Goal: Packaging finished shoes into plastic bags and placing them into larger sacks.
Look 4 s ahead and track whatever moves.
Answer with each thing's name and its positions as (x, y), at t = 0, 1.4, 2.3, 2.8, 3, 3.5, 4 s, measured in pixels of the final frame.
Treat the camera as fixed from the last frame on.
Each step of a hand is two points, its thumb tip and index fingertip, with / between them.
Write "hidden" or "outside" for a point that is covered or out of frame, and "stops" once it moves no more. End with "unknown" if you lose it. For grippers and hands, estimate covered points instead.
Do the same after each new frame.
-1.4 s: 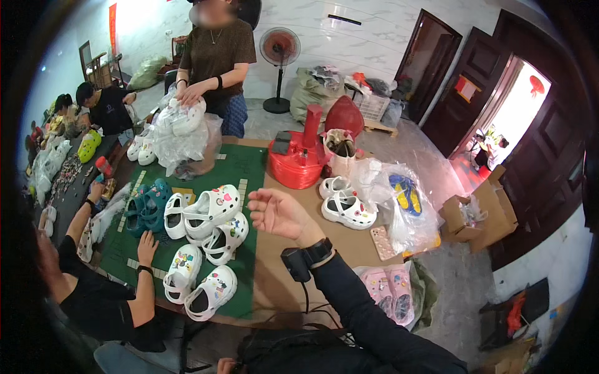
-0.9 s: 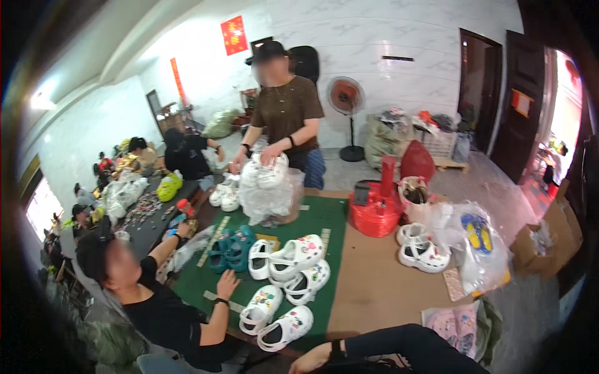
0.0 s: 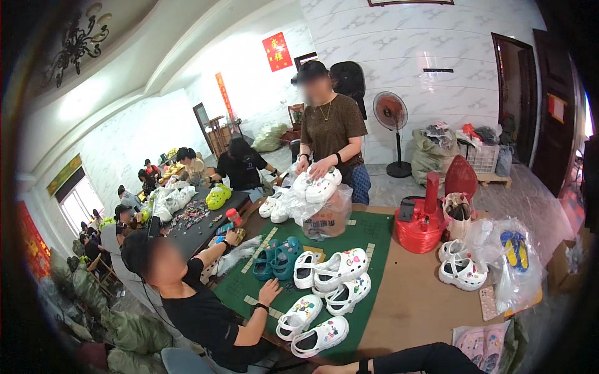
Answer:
left hand: (231, 348)/(231, 344) (281, 290)/(282, 287) (268, 284)/(270, 279) (265, 271)/(282, 249) (321, 268)/(337, 258) (341, 283)/(349, 274) (253, 279)/(260, 278)
right hand: outside outside outside outside outside outside (216, 347)/(227, 344)

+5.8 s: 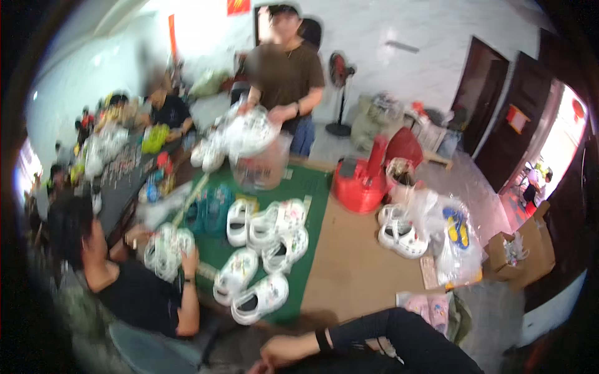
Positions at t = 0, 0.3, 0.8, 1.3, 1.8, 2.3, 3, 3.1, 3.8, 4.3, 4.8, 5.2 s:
black cable: hidden hidden hidden hidden hidden hidden hidden hidden (362, 331) (362, 331) (362, 331) (398, 357)
left hand: (265, 350)/(263, 344) (281, 367)/(281, 363) (281, 368)/(280, 362) (283, 367)/(281, 359) (284, 367)/(285, 359) (283, 366)/(286, 360) (283, 367)/(287, 363) (285, 369)/(286, 363) outside (229, 372)/outside (229, 373)/outside (224, 366)/(228, 373)
right hand: (274, 365)/(274, 362) (274, 358)/(275, 356) (266, 354)/(270, 354) (267, 353)/(271, 355) (281, 357)/(282, 356) (288, 362)/(286, 361) (304, 364)/(289, 368) (306, 359)/(292, 365) (382, 327)/(377, 328) (447, 276)/(439, 278) (465, 253)/(459, 253) (409, 352)/(411, 353)

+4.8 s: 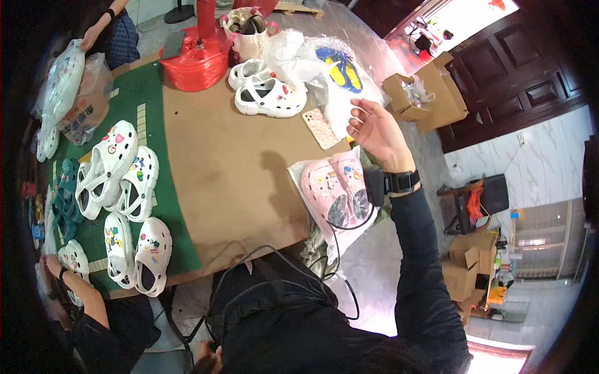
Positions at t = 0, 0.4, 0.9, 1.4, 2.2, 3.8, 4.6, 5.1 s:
black cable: (269, 247) (325, 268) (336, 262) (340, 256) (307, 277) (309, 272) (292, 260) (276, 249)
left hand: (204, 340)/(209, 340) (196, 335)/(205, 336) (196, 329)/(200, 327) (335, 316)/(332, 304) (301, 283)/(304, 276) (304, 275)/(310, 278) (288, 259)/(298, 263) (277, 252)/(284, 259)
right hand: (365, 102)/(355, 103) (336, 262)/(340, 256) (372, 121)/(368, 131) outside (324, 283)/(333, 267) (328, 294)/(334, 286) (305, 293)/(311, 284) (319, 281)/(314, 265)

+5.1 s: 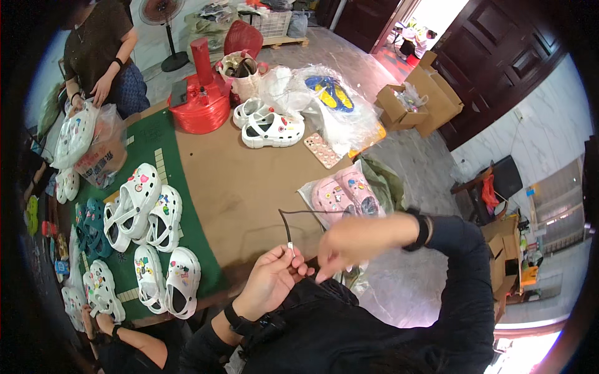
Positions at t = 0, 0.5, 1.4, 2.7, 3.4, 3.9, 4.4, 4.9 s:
black cable: (291, 247) (317, 271) (314, 283) (315, 290) (310, 255) (308, 253) (288, 270) (277, 243)
left hand: (293, 250)/(299, 256) (312, 270)/(313, 271) (310, 291)/(313, 290) (305, 308)/(306, 308) (290, 270)/(304, 273) (292, 256)/(297, 267) (265, 293)/(265, 302) (252, 258)/(257, 253)
right hand: (332, 272)/(328, 261) (326, 284)/(315, 270) (323, 282)/(319, 283) (331, 279)/(330, 273) (334, 240)/(334, 237) (322, 247)/(319, 243) (312, 250)/(303, 250) (296, 232)/(299, 229)

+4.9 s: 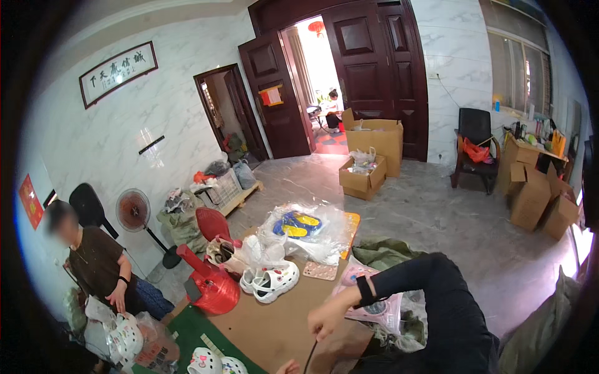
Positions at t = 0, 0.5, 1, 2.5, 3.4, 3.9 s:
black cable: (310, 355) (305, 362) hidden (319, 352) (322, 294) (325, 326)
left hand: (295, 372)/(299, 369) (302, 365)/(307, 370) (300, 367)/(304, 373) outside (328, 302)/(331, 298) (293, 299)/(282, 286)
right hand: (319, 342)/(323, 338) (310, 362)/(317, 356) (307, 369)/(312, 367) (363, 307)/(354, 304) (219, 232)/(217, 239) (234, 253)/(227, 258)

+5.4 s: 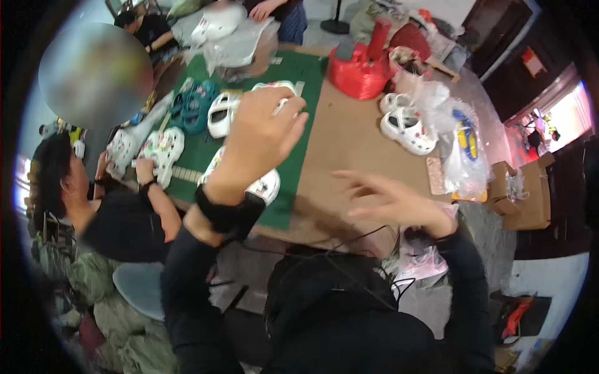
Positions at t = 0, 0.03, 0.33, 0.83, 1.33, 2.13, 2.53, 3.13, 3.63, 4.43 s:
black cable: (342, 246) (342, 246) (342, 246) (342, 246) (276, 300) (279, 260) (283, 272) (268, 287) (268, 289) (272, 273)
left hand: (303, 122)/(303, 109) (283, 128)/(284, 115) (208, 223)/(206, 214) (276, 335)/(279, 329) (292, 332)/(301, 334) (283, 317)/(275, 310) (294, 304)/(288, 302) (290, 297)/(289, 294) (287, 298)/(287, 296) (261, 266)/(264, 268)
right hand: (352, 217)/(341, 177) (373, 212)/(359, 177) (439, 237)/(429, 225) (388, 239)/(375, 225) (382, 222)/(370, 213) (411, 262)/(406, 255) (318, 282)/(309, 275) (295, 289)/(297, 287) (290, 293)/(285, 289) (296, 270)/(285, 257)

